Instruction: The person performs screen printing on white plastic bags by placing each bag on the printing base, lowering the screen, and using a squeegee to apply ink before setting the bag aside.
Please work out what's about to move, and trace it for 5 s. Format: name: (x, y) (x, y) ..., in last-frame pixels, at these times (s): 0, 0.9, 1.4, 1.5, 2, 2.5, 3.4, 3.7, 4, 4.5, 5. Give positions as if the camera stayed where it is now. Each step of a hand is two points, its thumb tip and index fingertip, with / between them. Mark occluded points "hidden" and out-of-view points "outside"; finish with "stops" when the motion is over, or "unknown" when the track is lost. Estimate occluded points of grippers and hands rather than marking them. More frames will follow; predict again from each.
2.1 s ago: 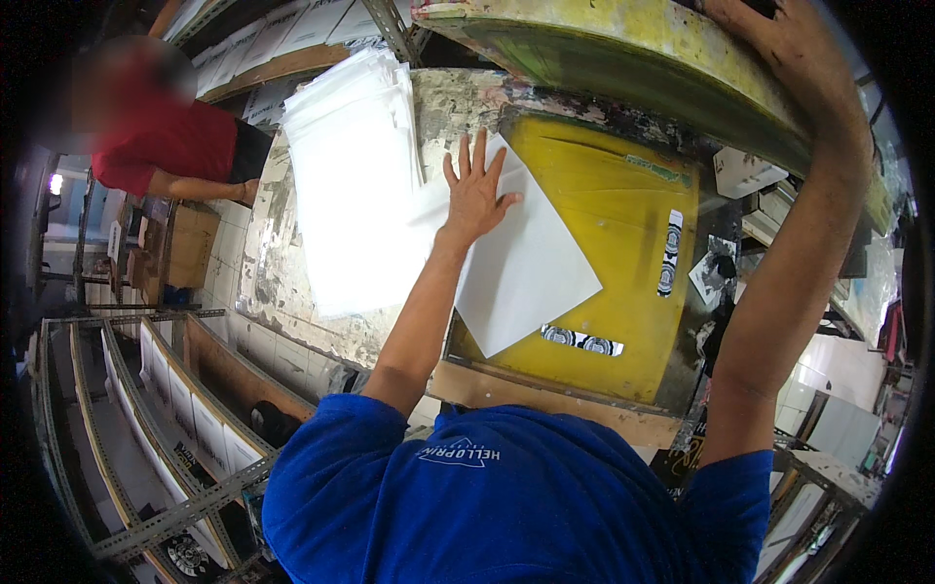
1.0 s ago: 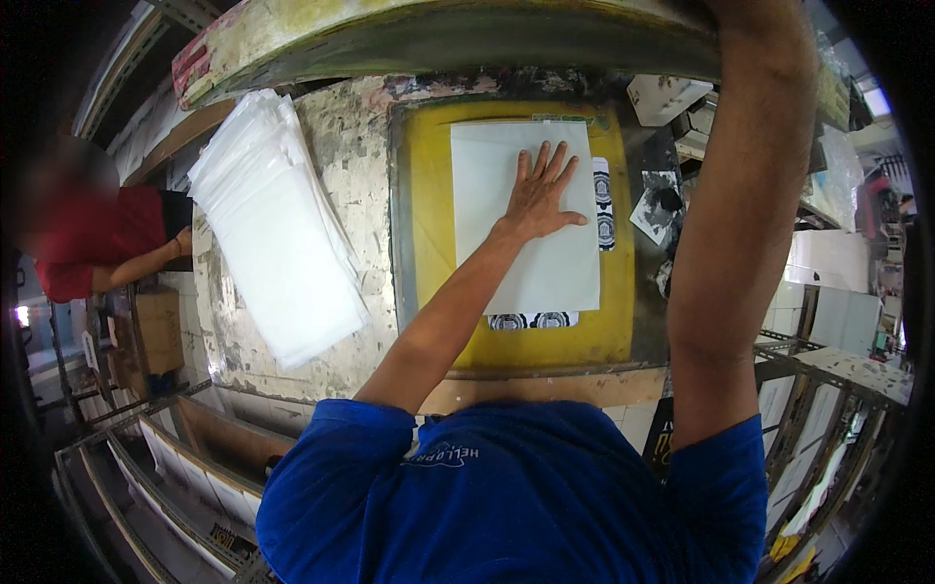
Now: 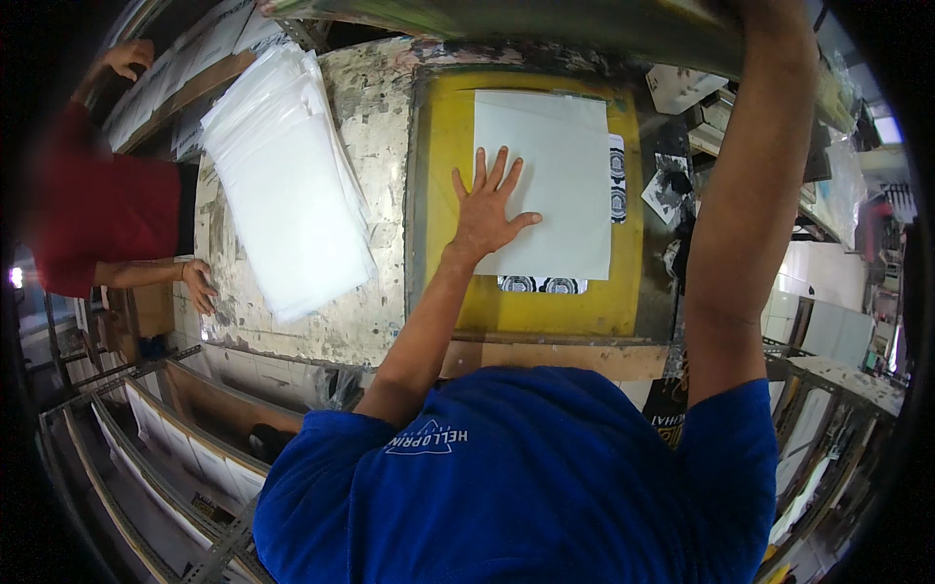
screen printing frame: (555, 26) (531, 169) (528, 175) (531, 172) (530, 172) (532, 151) outside outside outside outside outside
ink-stained squeegee: hidden (546, 247) (546, 95) (544, 79) (547, 51) (581, 219) outside outside outside outside outside
white plastic bag: (542, 185) hidden hidden hidden hidden hidden (536, 188) (533, 176) (429, 174) (310, 205) (296, 218)
left hand: (538, 218)/(516, 160) (466, 304)/(429, 268) (467, 311)/(429, 277) (468, 311)/(429, 276) (467, 316)/(428, 277) (447, 265)/(392, 233) (470, 101)/(467, 100) (437, 99)/(430, 100) (310, 180)/(309, 181) (233, 258)/(229, 264) (359, 252)/(347, 243)
right hand: outside (544, 264)/(525, 218) (543, 103)/(528, 62) (541, 86)/(524, 49) (550, 58)/(538, 28) (581, 236)/(551, 168) outside outside outside outside outside

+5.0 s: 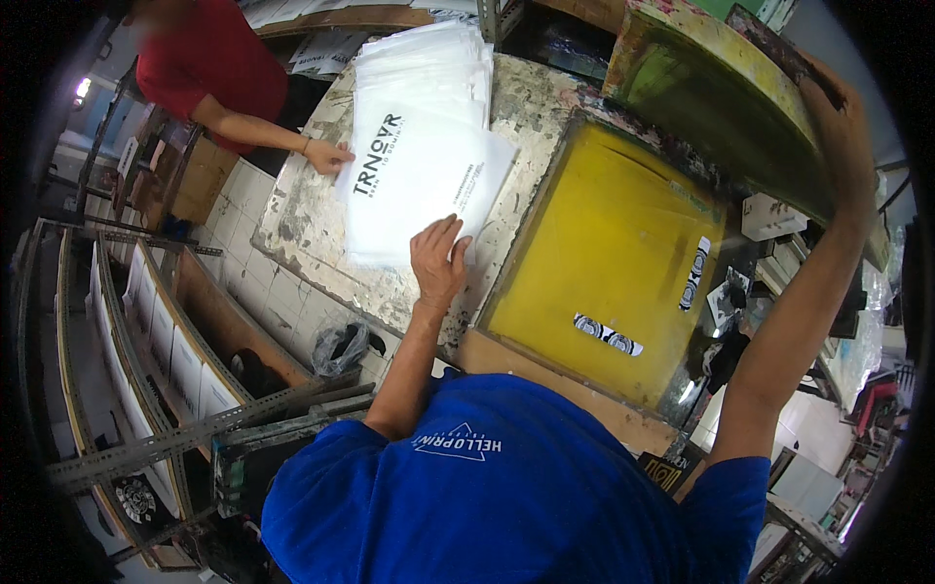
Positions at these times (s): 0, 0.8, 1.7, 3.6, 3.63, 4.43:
screen printing frame: (723, 114) (721, 109) (758, 128) (636, 238) (635, 237) (627, 233)
ink-stained squeegee: (780, 55) (767, 42) hidden (620, 322) (618, 319) (667, 161)
white plastic bag: hidden (419, 163) (638, 235) hidden hidden hidden
left hand: (465, 237)/(460, 223) (451, 243)/(443, 236) (633, 302)/(649, 271) (528, 324)/(517, 276) (527, 323)/(516, 276) (525, 334)/(511, 287)
right hand: (800, 78)/(798, 58) (798, 69)/(795, 43) (795, 59)/(790, 49) (609, 325)/(615, 285) (608, 327)/(614, 284) (663, 162)/(663, 131)

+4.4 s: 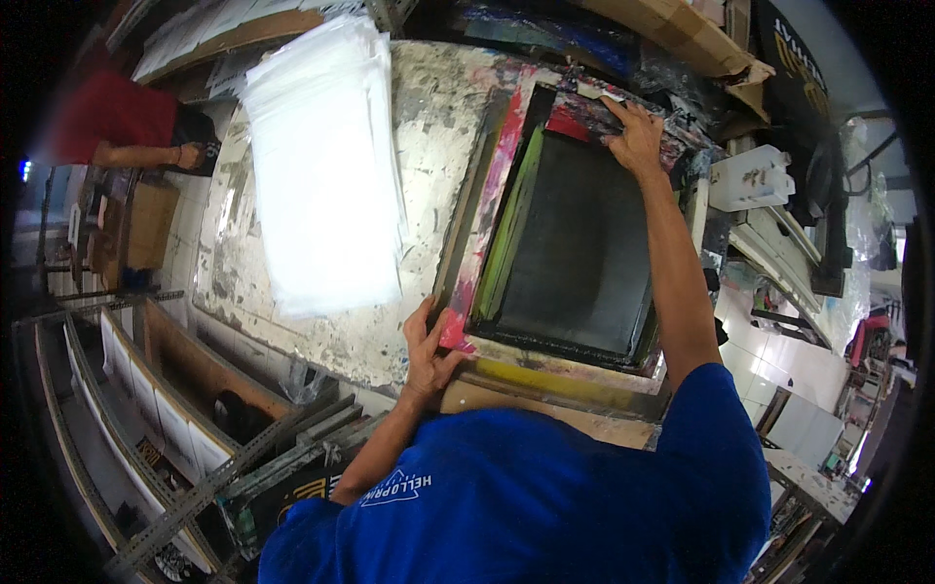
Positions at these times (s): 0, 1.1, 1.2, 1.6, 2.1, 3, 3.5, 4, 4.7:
screen printing frame: (573, 226) (644, 253) (646, 228) (746, 165) (702, 103) (679, 114) (677, 109) (695, 107) (706, 153)
ink-stained squeegee: (614, 131) (656, 313) (701, 243) (797, 117) (810, 94) (775, 60) (768, 49) hidden hidden
white plastic bag: hidden (584, 368) (584, 368) (587, 248) (563, 240) (252, 190) (252, 190) (252, 190) hidden
white plastic bag: hidden hidden hidden hidden hidden (319, 261) (368, 247) (556, 219) (584, 248)
left hand: (474, 354)/(449, 309) (455, 284)/(404, 237) (464, 222)/(423, 180) (544, 137)/(540, 124) (456, 134)/(455, 132) (382, 264)/(365, 245) (429, 267)/(420, 247) (573, 289)/(585, 250) (587, 325)/(608, 290)
right hand: (609, 133)/(605, 97) (643, 346)/(680, 280) (691, 298)/(735, 214) (803, 181)/(813, 92) (779, 117)/(792, 56) (796, 100)/(791, 50) (798, 96)/(792, 45) (785, 97)/(780, 57) (792, 119)/(789, 68)

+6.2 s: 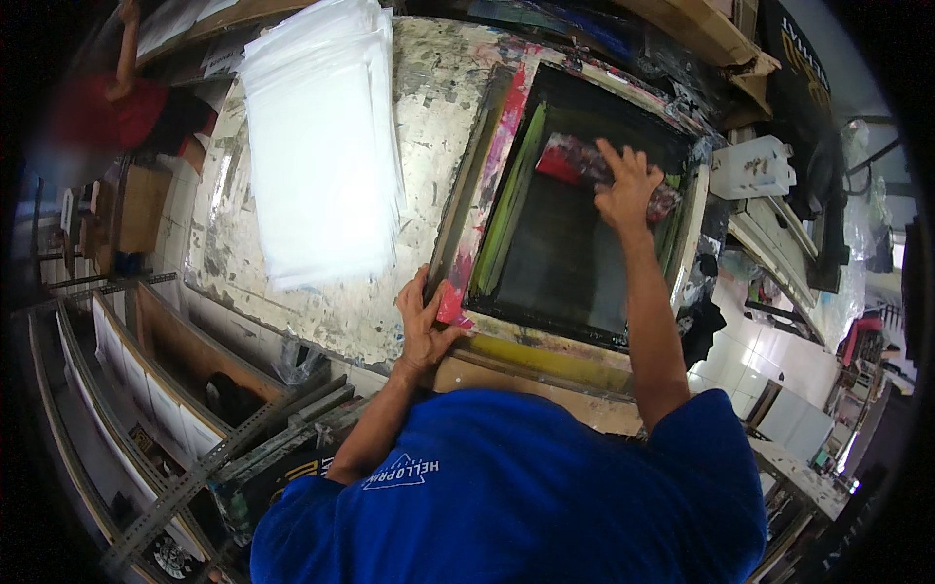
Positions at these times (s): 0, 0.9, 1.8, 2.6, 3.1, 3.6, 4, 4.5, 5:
screen printing frame: (574, 212) (578, 211) (720, 131) (738, 70) (684, 54) (686, 72) (686, 64) (711, 85) (744, 102)
ink-stained squeegee: (606, 177) (639, 112) (775, 95) (852, 91) (779, 9) (783, 11) (771, 5) (818, 48) hidden
white plastic bag: hidden hidden (665, 271) (581, 215) (354, 163) (188, 157) (188, 157) (188, 157) hidden
white plastic bag: hidden hidden hidden hidden hidden (319, 177) (321, 177) (455, 210) (581, 210)
left hand: (471, 332)/(448, 281) (474, 337)/(443, 282) (516, 99)/(495, 69) (472, 112)/(469, 110) (253, 209)/(249, 209) (381, 239)/(369, 228) (376, 223)/(369, 218) (495, 262)/(492, 224) (589, 285)/(611, 257)
right hand: (605, 188)/(601, 140) (647, 123)/(651, 84) (805, 162)/(803, 82) unknown

